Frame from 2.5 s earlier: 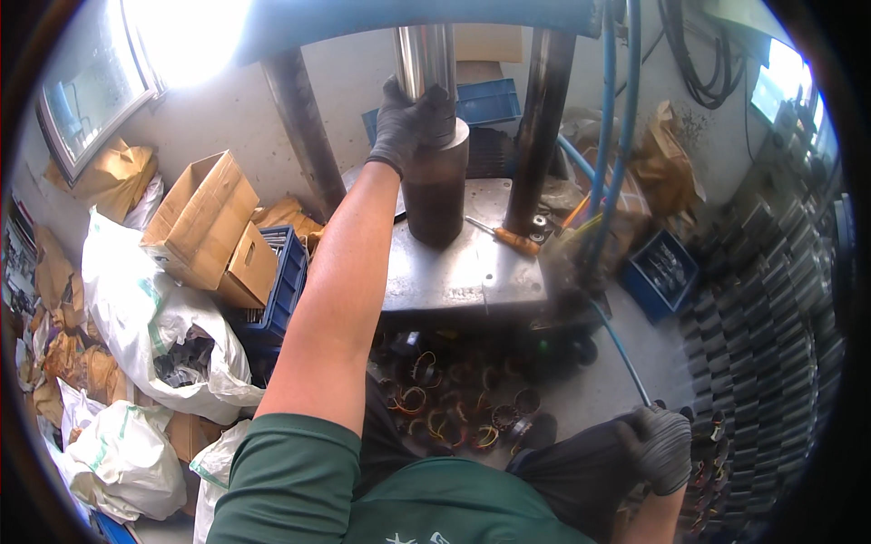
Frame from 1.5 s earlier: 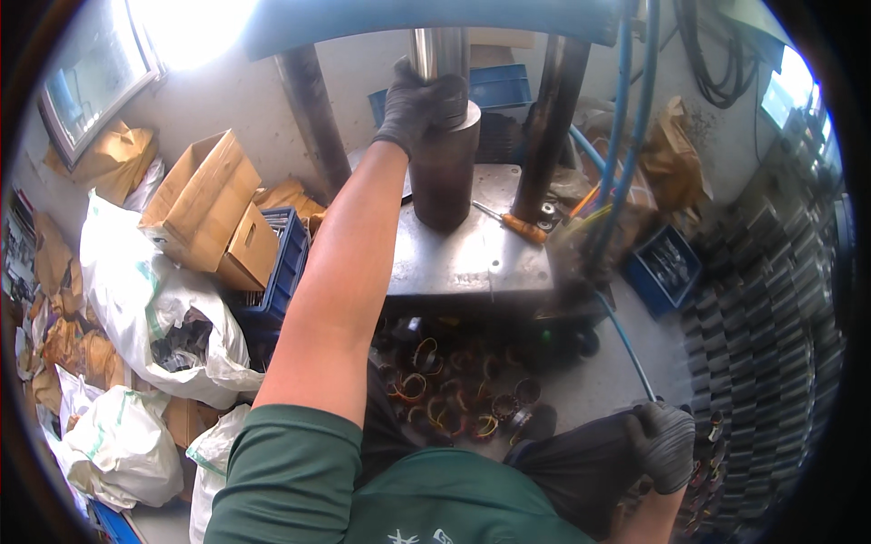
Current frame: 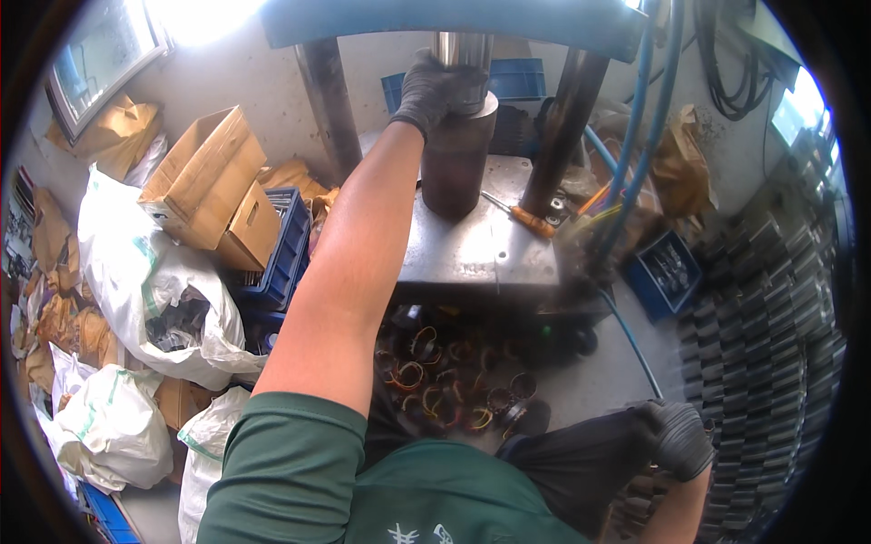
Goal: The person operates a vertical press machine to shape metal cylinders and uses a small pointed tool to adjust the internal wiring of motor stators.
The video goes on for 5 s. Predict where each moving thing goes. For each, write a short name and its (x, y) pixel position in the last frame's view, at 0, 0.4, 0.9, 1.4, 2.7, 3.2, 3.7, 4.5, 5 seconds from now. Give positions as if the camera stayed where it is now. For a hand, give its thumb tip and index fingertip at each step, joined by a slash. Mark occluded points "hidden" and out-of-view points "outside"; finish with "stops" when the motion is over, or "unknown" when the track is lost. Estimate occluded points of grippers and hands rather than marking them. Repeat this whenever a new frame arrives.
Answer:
shiny steel motor housing: (464, 57) (451, 59) (450, 57) (446, 58) (408, 209) (412, 242) (418, 251) (400, 228) (411, 241)
dull grey steel sleeve: hidden hidden hidden hidden hidden hidden hidden (456, 259) (477, 83)
blue press lever with steel knob: (636, 348) (629, 343) (631, 343) (656, 342) stops
left hand: (476, 76)/(446, 65) (472, 74)/(438, 68) (475, 73)/(444, 67) (467, 71)/(422, 51) (412, 200)/(411, 199) (402, 211)/(382, 194) (396, 210)/(382, 196) (374, 191)/(356, 180) (397, 194)/(378, 175)
right hand: (641, 418)/(639, 404) (643, 412)/(642, 394) (642, 415)/(641, 400) (708, 224)/(708, 213) (416, 252)/(444, 208) (416, 280)/(433, 224) (424, 294)/(440, 235) (467, 290)/(489, 245) (454, 104)/(493, 64)

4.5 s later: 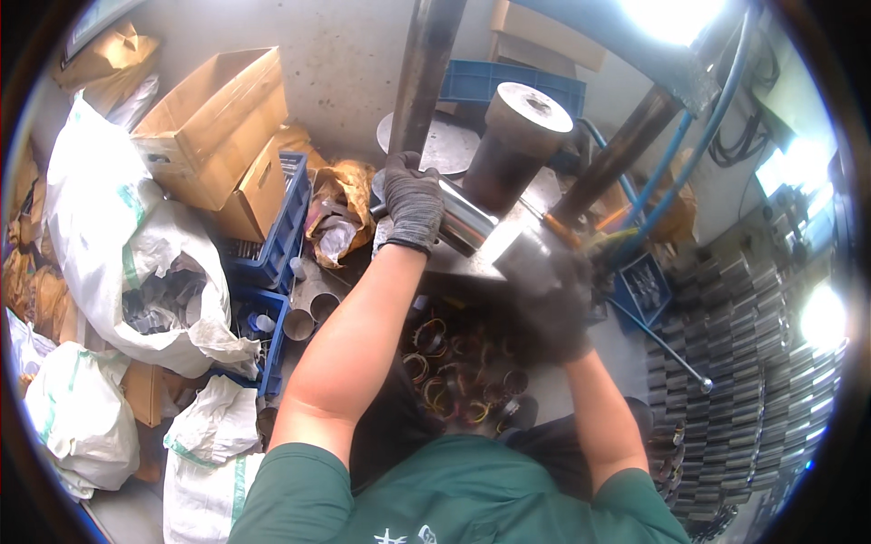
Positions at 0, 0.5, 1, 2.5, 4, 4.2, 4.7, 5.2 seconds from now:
shiny steel motor housing: (456, 218) (480, 234) (530, 285) (623, 458) hidden hidden hidden hidden
dull grey steel sleeve: (524, 258) (578, 105) (554, 97) stops
left hand: (437, 175)/(417, 159) (474, 184)/(458, 161) (536, 278)/(555, 258) (452, 228)/(447, 212) (478, 245)/(474, 232) (481, 247)/(476, 233) (506, 254)/(509, 238) (528, 269)/(534, 253)
right hand: (521, 289)/(555, 251) (553, 116)/(586, 91) (536, 267)/(529, 255) (623, 469)/(624, 468) (494, 430)/(486, 411) (496, 416)/(493, 406) (563, 302)/(560, 281) (550, 292)/(557, 263)

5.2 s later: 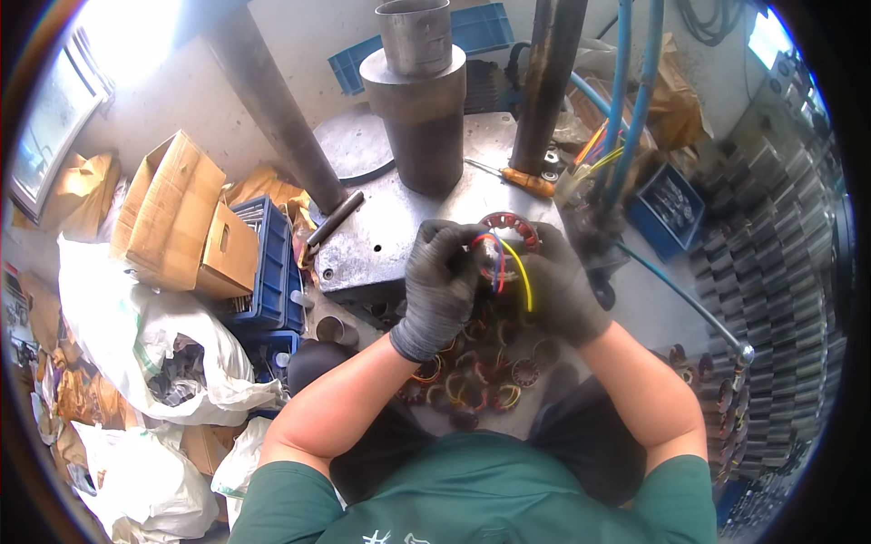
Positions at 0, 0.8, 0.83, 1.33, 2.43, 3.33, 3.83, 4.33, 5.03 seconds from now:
stator with red coils and coloured wires: (508, 245) (502, 254) (504, 255) (496, 267) (467, 250) (414, 220) (427, 224) (439, 230) (429, 230)
thin pointed metal rod: hidden hidden hidden hidden hidden (506, 241) (496, 247) (487, 252) (472, 269)
left hand: (476, 250)/(477, 229) (499, 265)/(507, 231) (498, 266)/(508, 232) (495, 264)/(484, 232) (470, 237)/(476, 215) (363, 214)/(441, 212) (376, 214)/(451, 218) (390, 215)/(460, 222) (384, 213)/(448, 221)
right hand: (508, 271)/(513, 231) (509, 282)/(508, 245) (508, 284)/(507, 247) (500, 276)/(501, 252) (526, 234)/(517, 219) (534, 259)/(535, 248) (519, 264)/(515, 251) (511, 267)/(506, 259) (503, 297)/(494, 281)

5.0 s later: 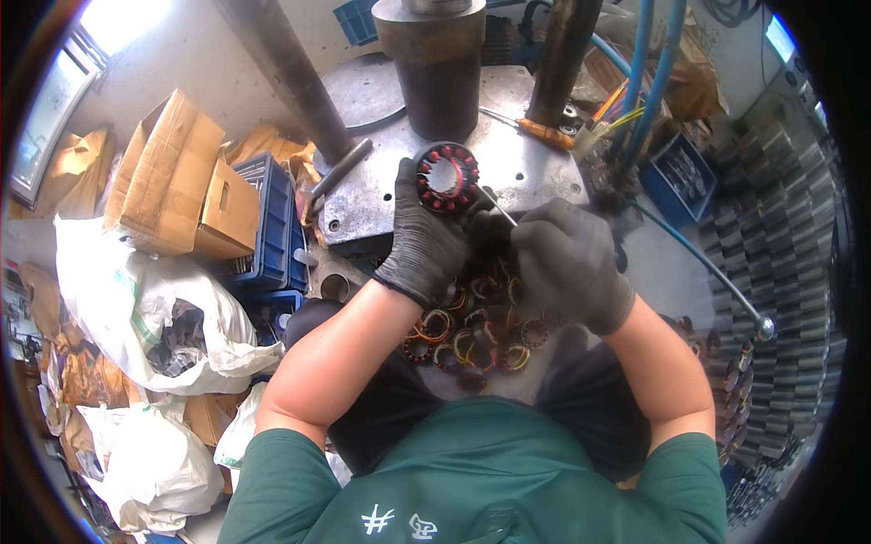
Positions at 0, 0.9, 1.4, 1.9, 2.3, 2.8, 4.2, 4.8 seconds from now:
stator with red coils and coloured wires: (446, 177) (489, 202) (489, 196) (464, 185) (467, 190) (478, 197) (490, 200) (493, 195)
thin pointed metal rod: (502, 211) (565, 164) (555, 159) (579, 168) (593, 197) (575, 191) (537, 207) (532, 217)
left hand: (399, 157)/(466, 168) (439, 172)/(512, 192) (428, 174)/(492, 176) (406, 165)/(491, 185) (416, 168)/(495, 188) (425, 170)/(502, 198) (452, 167)/(507, 201) (447, 156)/(511, 190)
right hand: (529, 247)/(521, 228) (530, 200)/(536, 194) (519, 212)/(526, 205) (588, 174)/(575, 155) (590, 203)/(578, 186) (574, 193)/(576, 180) (548, 219)/(543, 209) (547, 249)/(550, 241)

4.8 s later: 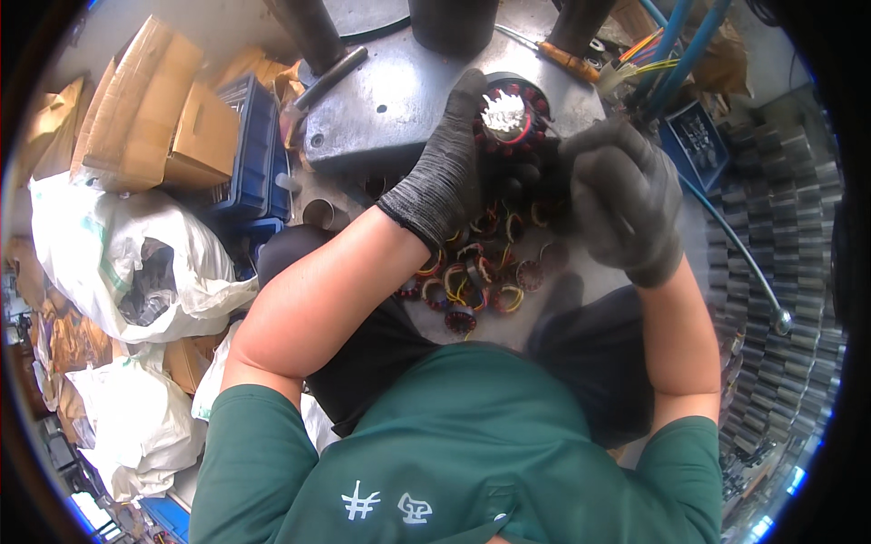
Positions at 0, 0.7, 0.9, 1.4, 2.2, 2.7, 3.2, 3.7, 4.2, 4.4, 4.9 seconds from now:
stator with red coils and coloured wires: (510, 113) (484, 95) (480, 92) (445, 52) (480, 66) (496, 77) (485, 93) (464, 68) (428, 42) (438, 44) (446, 45)
thin pointed metal rod: (565, 139) (611, 131) (621, 125) (609, 136) (562, 158) (574, 161) (490, 146) (539, 157) (584, 144) (583, 149) (586, 143)
left hand: (459, 62)/(530, 112) (422, 62)/(513, 102) (415, 63)/(513, 98) (371, 43)/(489, 47) (400, 39)/(511, 61) (412, 58)/(522, 70) (426, 69)/(512, 90) (422, 41)/(468, 54) (363, 38)/(467, 32) (365, 39)/(479, 40) (371, 35)/(484, 42)
right hand: (578, 180)/(586, 171) (613, 145)/(613, 128) (625, 149)/(628, 129) (615, 152)/(608, 135) (571, 189)/(571, 163) (565, 162)/(557, 141) (499, 191)/(491, 165) (546, 174)/(537, 159) (595, 162)/(588, 147) stops

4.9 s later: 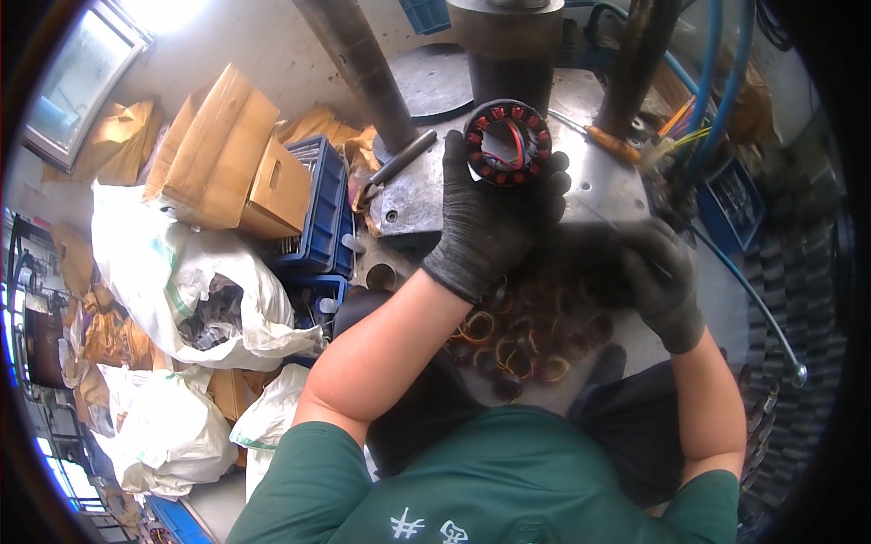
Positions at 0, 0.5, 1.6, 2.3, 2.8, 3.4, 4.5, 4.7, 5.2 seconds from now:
stator with red coils and coloured wires: (506, 143) (516, 145) (520, 144) (567, 202) (580, 215) (581, 232) (559, 221) (518, 185) outside
thin pointed metal rod: (623, 233) (621, 233) (622, 226) (673, 219) (670, 217) (655, 212) hidden hidden hidden
left hand: (443, 131)/(538, 138) (449, 131)/(544, 140) (449, 129)/(546, 138) (580, 240)/(549, 138) (587, 245)/(562, 155) (586, 281)/(567, 179) (567, 254)/(550, 170) (542, 223)/(504, 148) outside
right hand: (626, 249)/(622, 236) (628, 247)/(621, 234) (631, 245)/(627, 235) (691, 214)/(668, 205) (706, 234)/(667, 200) (695, 232)/(666, 216) (608, 205)/(594, 187) (575, 195)/(561, 180) (564, 201)/(557, 188)

